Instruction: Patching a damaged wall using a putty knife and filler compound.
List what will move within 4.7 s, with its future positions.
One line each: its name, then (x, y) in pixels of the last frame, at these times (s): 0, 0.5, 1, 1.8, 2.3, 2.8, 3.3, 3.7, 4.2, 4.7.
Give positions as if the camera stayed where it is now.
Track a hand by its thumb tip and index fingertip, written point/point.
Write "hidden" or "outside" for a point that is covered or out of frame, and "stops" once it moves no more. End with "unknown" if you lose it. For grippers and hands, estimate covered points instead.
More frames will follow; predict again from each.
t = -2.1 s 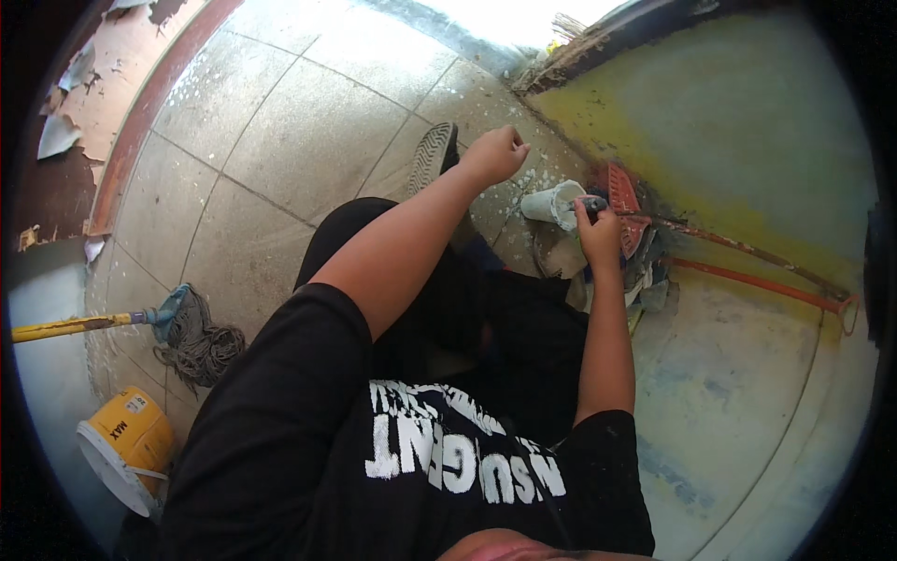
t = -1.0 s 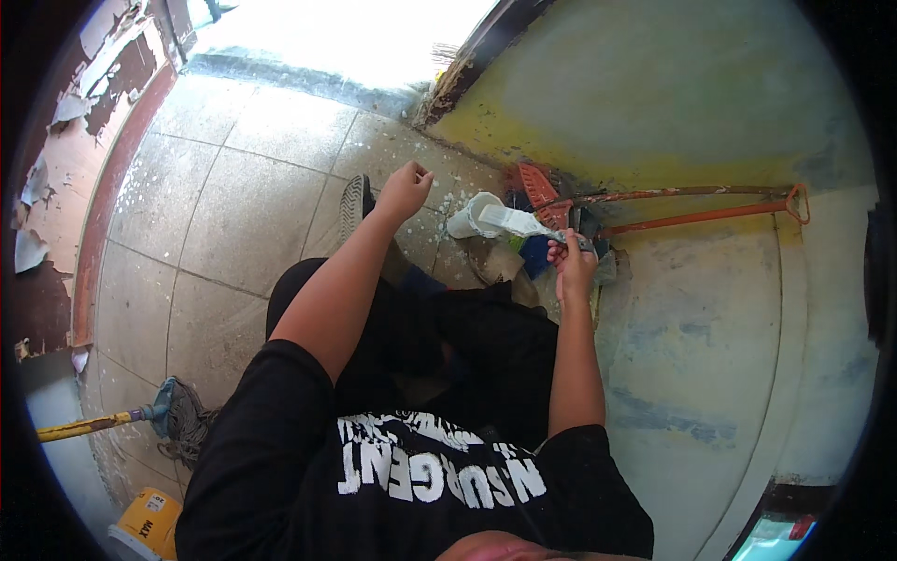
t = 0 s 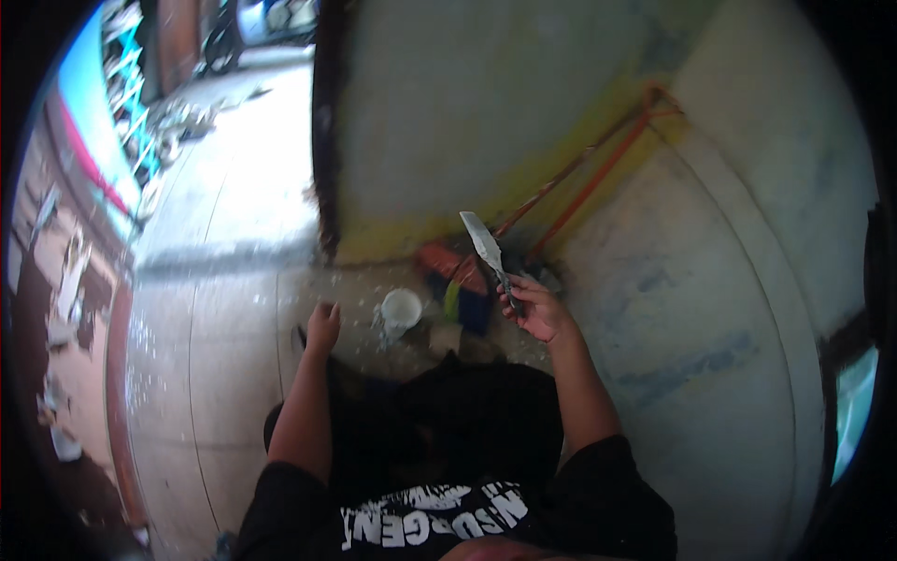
paint brush coated in white: (489, 252) (646, 79) (607, 114) (670, 54) (623, 88) (574, 125) (617, 80) (547, 176) (650, 42) (540, 181)
right hand: (515, 282)/(504, 271) (649, 102)/(645, 105) (610, 131)/(613, 130) (673, 62)/(676, 69) (626, 103)/(630, 100) (602, 132)/(606, 133) (620, 94)/(623, 93) (564, 177)/(567, 176) (650, 63)/(652, 64) (557, 185)/(562, 184)

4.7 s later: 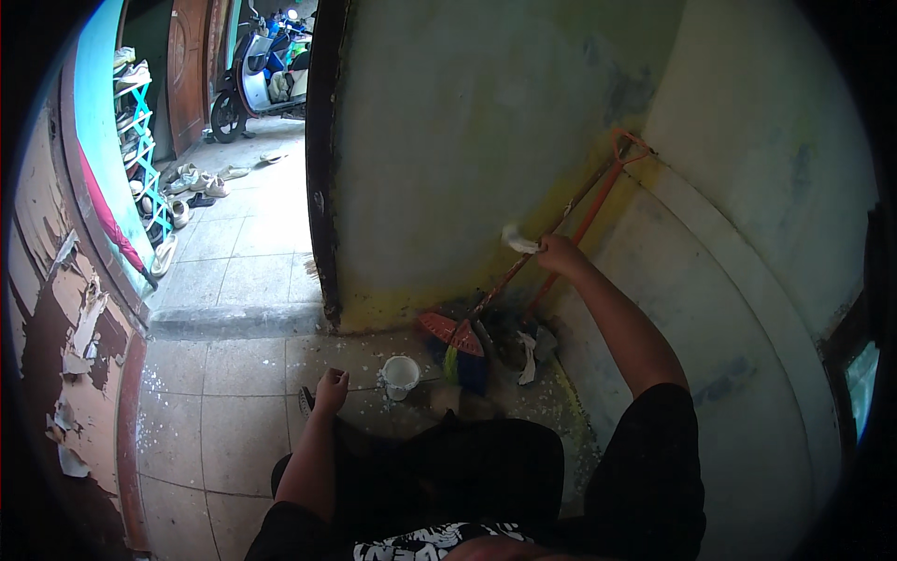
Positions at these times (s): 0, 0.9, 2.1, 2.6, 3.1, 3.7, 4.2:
paint brush coated in white: (526, 245) (539, 145) (424, 316) (434, 343) (412, 369) (413, 365) (422, 351)
right hand: (542, 247)/(547, 246) (545, 163)/(551, 162) (440, 330)/(444, 324) (456, 325)/(452, 329) (406, 368)/(412, 366) (405, 366)/(408, 360) (434, 335)/(434, 339)

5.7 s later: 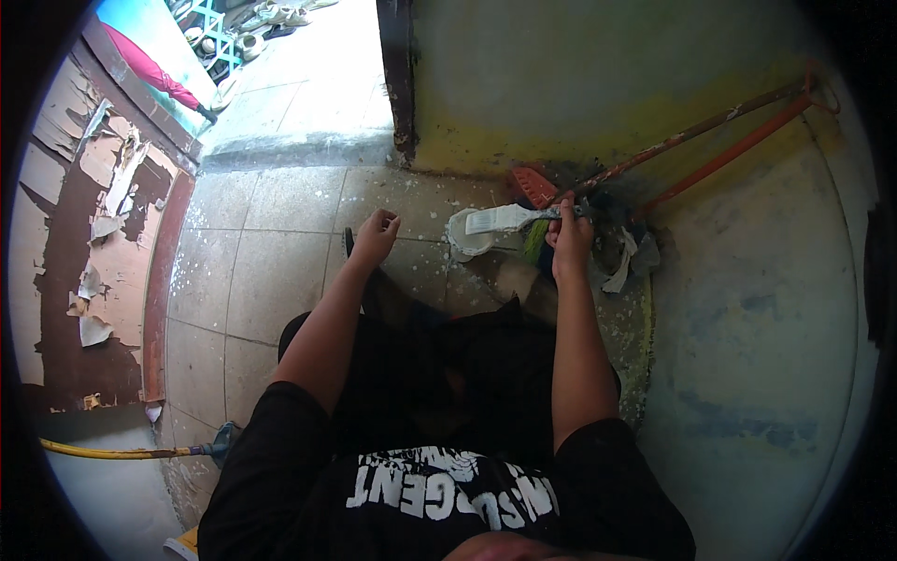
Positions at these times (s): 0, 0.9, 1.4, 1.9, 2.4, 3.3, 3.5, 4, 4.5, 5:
paint brush coated in white: (517, 217) (564, 167) (577, 189) (602, 177) (622, 174) (637, 143) (627, 144) (626, 138) (703, 83) (589, 147)
right hand: (566, 197)/(558, 203) (595, 202)/(586, 197) (578, 212)/(575, 207) (602, 210)/(598, 195) (622, 201)/(618, 196) (633, 161)/(630, 168) (630, 163)/(631, 170) (636, 139)/(644, 143) (697, 111)/(693, 116) (605, 162)/(607, 166)

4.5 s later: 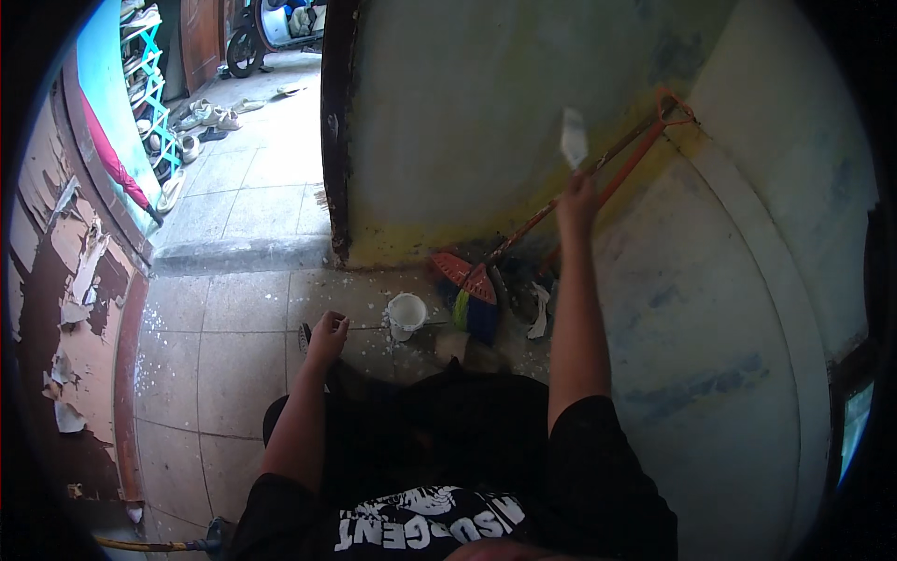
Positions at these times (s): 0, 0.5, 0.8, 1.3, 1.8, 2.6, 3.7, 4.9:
paint brush coated in white: (575, 149) (494, 225) (553, 140) (541, 141) (518, 178) (493, 194) (498, 84) (453, 267)
right hand: (572, 173)/(571, 177) (509, 233)/(512, 236) (565, 140)/(574, 157) (542, 165)/(543, 171) (538, 175)/(546, 186) (495, 210)/(497, 219) (508, 107)/(510, 122) (456, 286)/(455, 291)

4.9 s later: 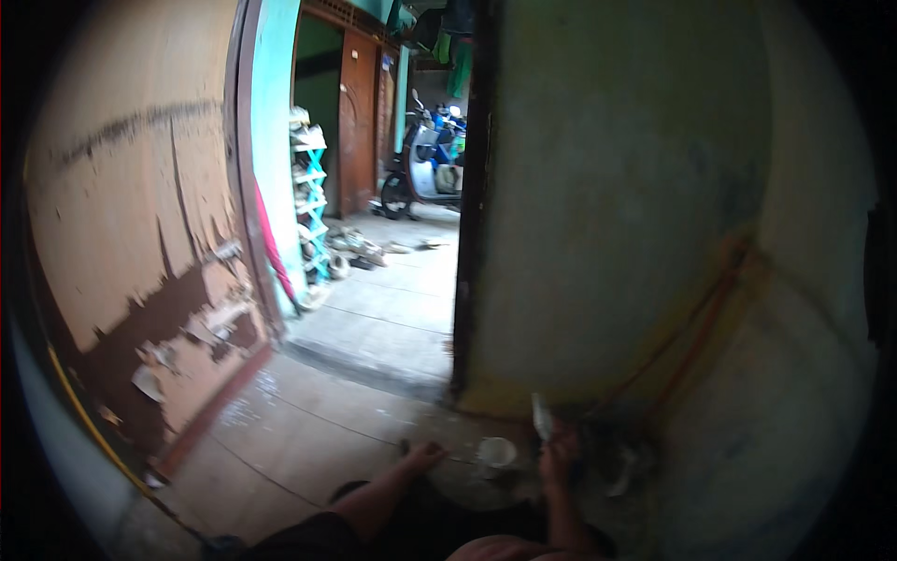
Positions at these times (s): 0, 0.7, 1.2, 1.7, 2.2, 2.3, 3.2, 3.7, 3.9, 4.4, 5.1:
paint brush coated in white: (544, 424) (506, 427) (513, 418) (515, 403) (504, 400) (520, 403) (525, 411) stops
left hand: (446, 453)/(438, 453) (434, 442)/(430, 441) (425, 434)/(421, 432) (420, 434)/(404, 415) (421, 447)/(416, 433) (445, 443)/(442, 436) (422, 458)/(419, 443) (423, 458)/(419, 443) (426, 459)/(421, 444) (427, 458)/(423, 443) (426, 458)/(423, 451)
right hand: (543, 440)/(542, 444) (514, 446)/(518, 439) (525, 440)/(525, 433) (524, 432)/(526, 422) (514, 423)/(513, 421) (540, 432)/(542, 428) (541, 434)/(540, 426) (539, 434)/(537, 431) stops

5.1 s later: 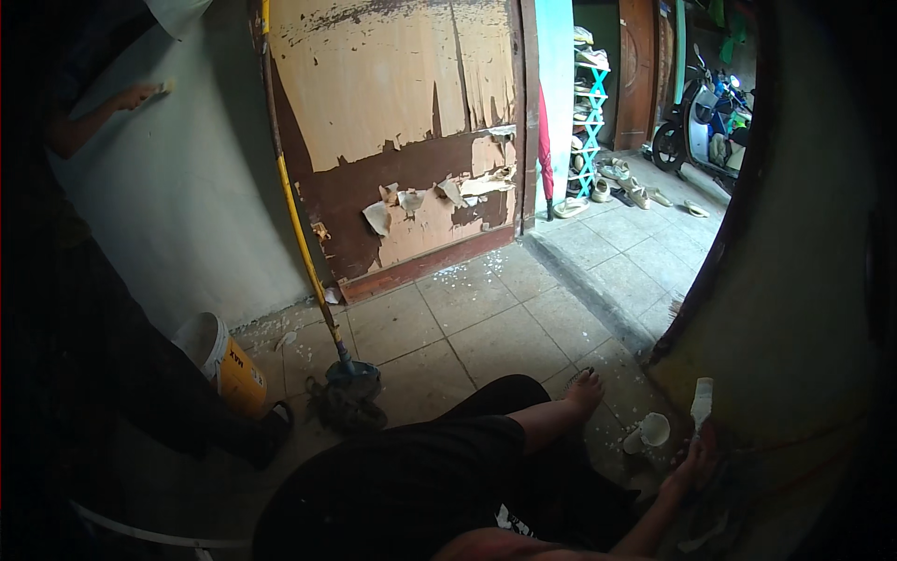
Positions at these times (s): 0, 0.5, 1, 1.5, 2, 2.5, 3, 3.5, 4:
right hand: (697, 437)/(695, 436) (696, 438)/(695, 436) (695, 436)/(691, 437) (696, 437)/(692, 438) (695, 437)/(692, 437) (695, 437)/(691, 438) (699, 445)/(699, 444) (743, 406)/(740, 412) (723, 416)/(715, 420)

